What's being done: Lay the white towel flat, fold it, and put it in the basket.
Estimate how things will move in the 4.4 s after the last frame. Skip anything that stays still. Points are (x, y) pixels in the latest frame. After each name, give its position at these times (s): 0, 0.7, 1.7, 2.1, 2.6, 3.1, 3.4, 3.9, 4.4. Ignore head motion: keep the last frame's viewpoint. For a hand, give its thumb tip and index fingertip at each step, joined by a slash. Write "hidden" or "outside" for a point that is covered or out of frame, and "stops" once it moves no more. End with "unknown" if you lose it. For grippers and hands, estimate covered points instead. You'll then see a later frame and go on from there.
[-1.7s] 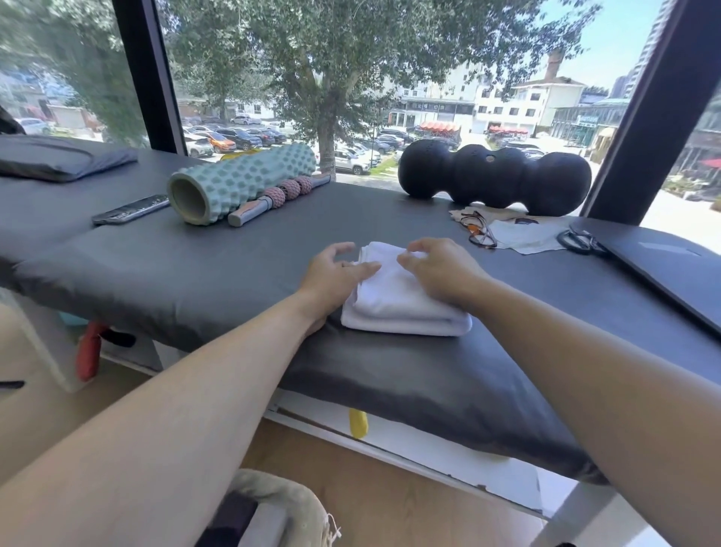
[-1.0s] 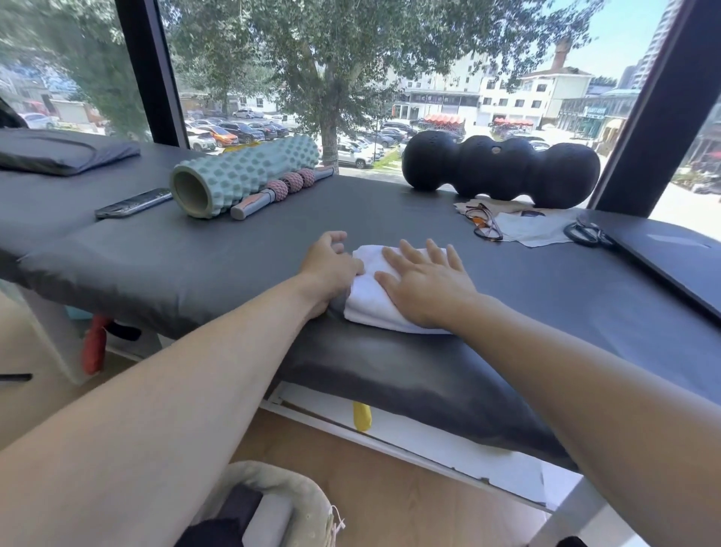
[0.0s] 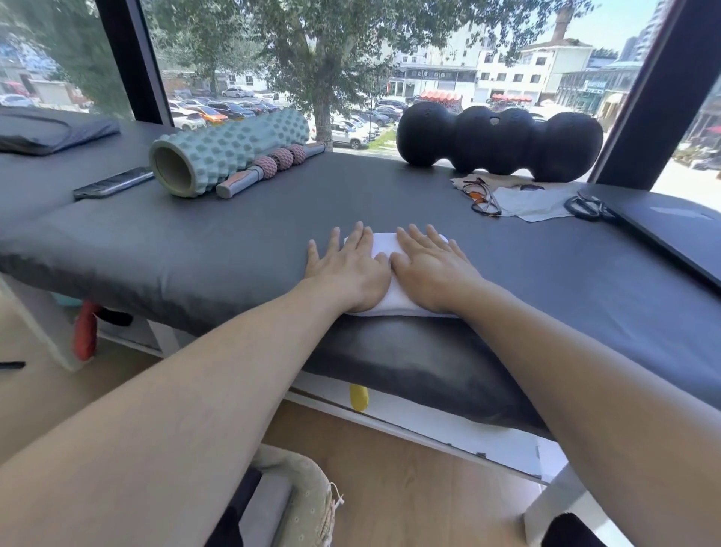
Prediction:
white towel: (392, 280) (403, 268) (437, 252) (435, 255) (440, 271) (442, 279) (442, 287) (442, 283) (440, 275)
left hand: (376, 251)/(364, 227) (369, 245)/(344, 224) (402, 252)/(403, 233) (397, 248)/(392, 225) (386, 258)/(408, 245) (417, 281)/(399, 259) (418, 312)/(427, 255) (421, 284)/(410, 241) (426, 266)/(434, 235)
right hand: (397, 253)/(401, 227) (417, 268)/(449, 231) (466, 237)/(467, 198) (464, 258)/(455, 240) (490, 274)/(473, 260) (469, 296)/(467, 259) (471, 327)/(446, 258) (452, 298)/(465, 262) (456, 267)/(440, 228)

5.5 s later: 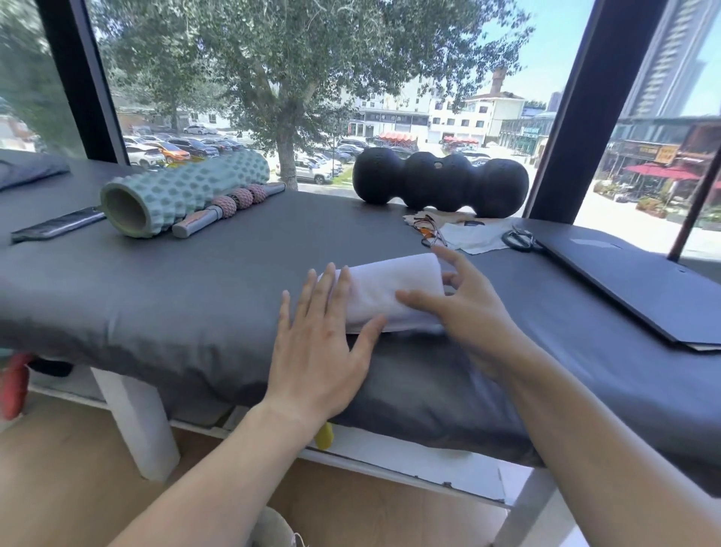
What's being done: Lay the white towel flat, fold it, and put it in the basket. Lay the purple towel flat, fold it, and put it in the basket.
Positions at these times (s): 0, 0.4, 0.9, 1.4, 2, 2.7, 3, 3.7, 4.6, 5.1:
white towel: (389, 293) (319, 330) (137, 436) outside outside outside outside outside outside outside
left hand: (377, 315)/(343, 263) (341, 332)/(315, 267) (141, 416)/(147, 380) outside/(86, 535) outside (135, 539)/(135, 521) (135, 540)/(137, 520) (144, 530)/(147, 510) (130, 544)/(133, 523) (66, 543)/(75, 521)
right hand: (394, 294)/(428, 244) (328, 310)/(353, 218) (138, 467)/(152, 440) outside outside outside outside outside outside/(258, 541) outside

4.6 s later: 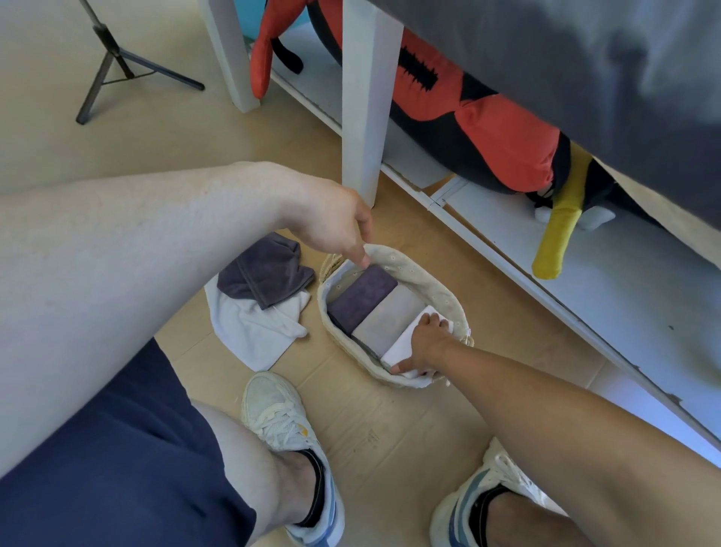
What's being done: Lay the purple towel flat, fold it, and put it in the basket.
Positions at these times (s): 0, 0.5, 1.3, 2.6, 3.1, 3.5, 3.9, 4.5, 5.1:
purple towel: (267, 271) (267, 271) (256, 262) outside outside hidden hidden outside outside
left hand: (372, 260)/(369, 241) (328, 227)/(329, 210) (213, 224)/(218, 212) (629, 174)/(623, 154) unknown
right hand: (390, 366)/(431, 312) (338, 290)/(340, 285) (273, 300)/(275, 292) unknown

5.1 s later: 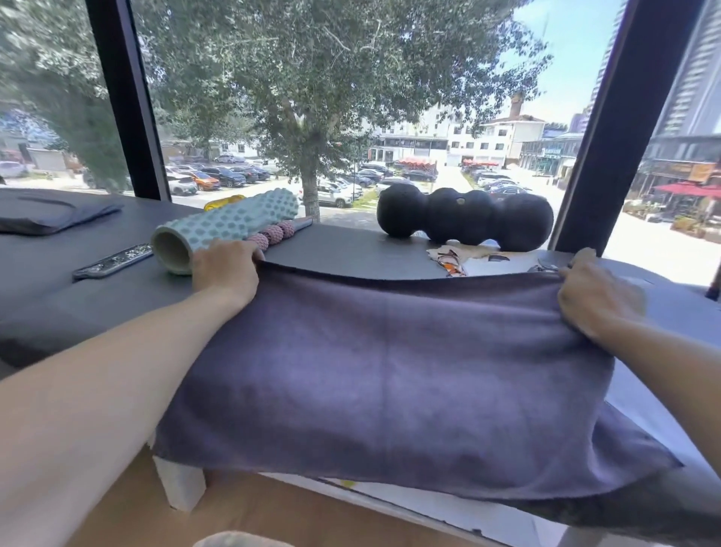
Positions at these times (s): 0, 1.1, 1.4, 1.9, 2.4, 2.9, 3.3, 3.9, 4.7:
purple towel: (394, 383) (393, 386) (388, 378) (388, 359) (373, 347) (376, 350) (386, 354) (456, 364) (410, 351)
left hand: (245, 257)/(261, 258) (297, 293)/(294, 294) (300, 281)/(302, 283) (313, 287)/(287, 279) (623, 427)/(596, 384) (639, 433)/(624, 427) unknown
right hand: (576, 273)/(580, 275) (457, 319)/(467, 303) (459, 316)/(468, 300) (457, 310)/(469, 295) (526, 324)/(524, 307) (528, 323)/(524, 313) (542, 313)/(557, 299) (655, 323)/(665, 330) (414, 237)/(413, 233)

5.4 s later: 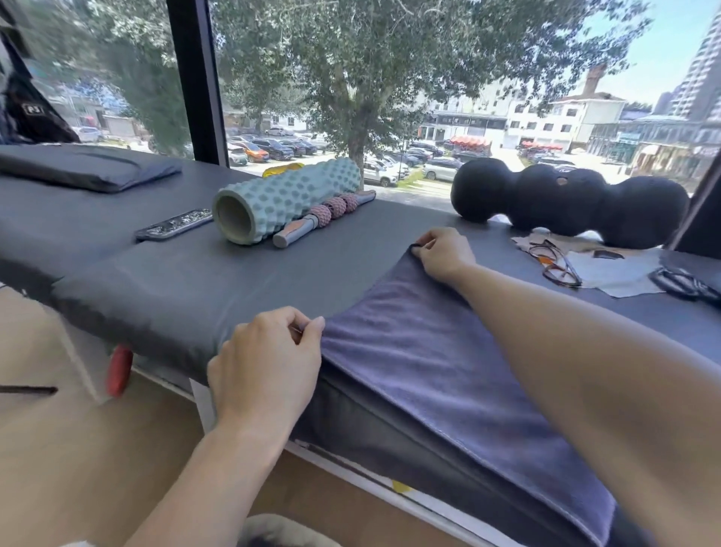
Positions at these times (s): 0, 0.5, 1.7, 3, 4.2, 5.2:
purple towel: (445, 367) (444, 370) (524, 394) (414, 295) (443, 339) (448, 331)
left hand: (317, 309)/(308, 336) (303, 318)/(294, 336) (351, 337)/(343, 341) (354, 339)/(355, 316) (350, 310)/(331, 323) (332, 294)/(315, 286)
right hand: (412, 250)/(416, 251) (411, 252)/(416, 254) (588, 298)/(644, 320) (472, 332)/(464, 307) (533, 342)/(532, 338) (369, 426)/(367, 428)

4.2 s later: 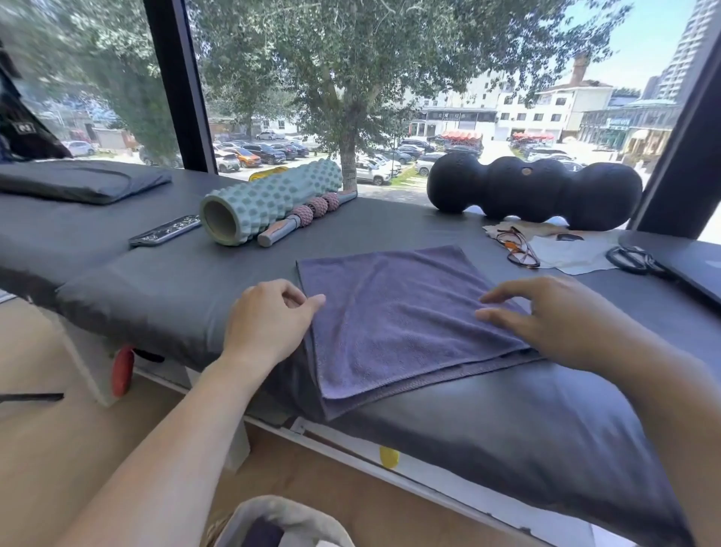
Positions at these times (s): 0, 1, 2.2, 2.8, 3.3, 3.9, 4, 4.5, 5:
purple towel: (403, 316) (408, 309) (399, 304) (405, 307) (410, 315) (455, 336) (458, 347) (502, 395) (479, 349)
left hand: (323, 296)/(307, 309) (310, 284)/(293, 278) (424, 360)/(438, 336) (419, 371)/(415, 370) (407, 401)/(398, 391) (360, 394)/(376, 389) (358, 386)/(354, 397) (369, 334)/(347, 360) (361, 279)/(356, 293)
right hand: (476, 312)/(480, 310) (334, 388)/(334, 390) (505, 342)/(485, 338) (515, 362)/(499, 352) (527, 375)/(494, 344) (597, 405)/(593, 396) (605, 419)/(608, 410) (626, 375)/(632, 386) (568, 307)/(565, 309)

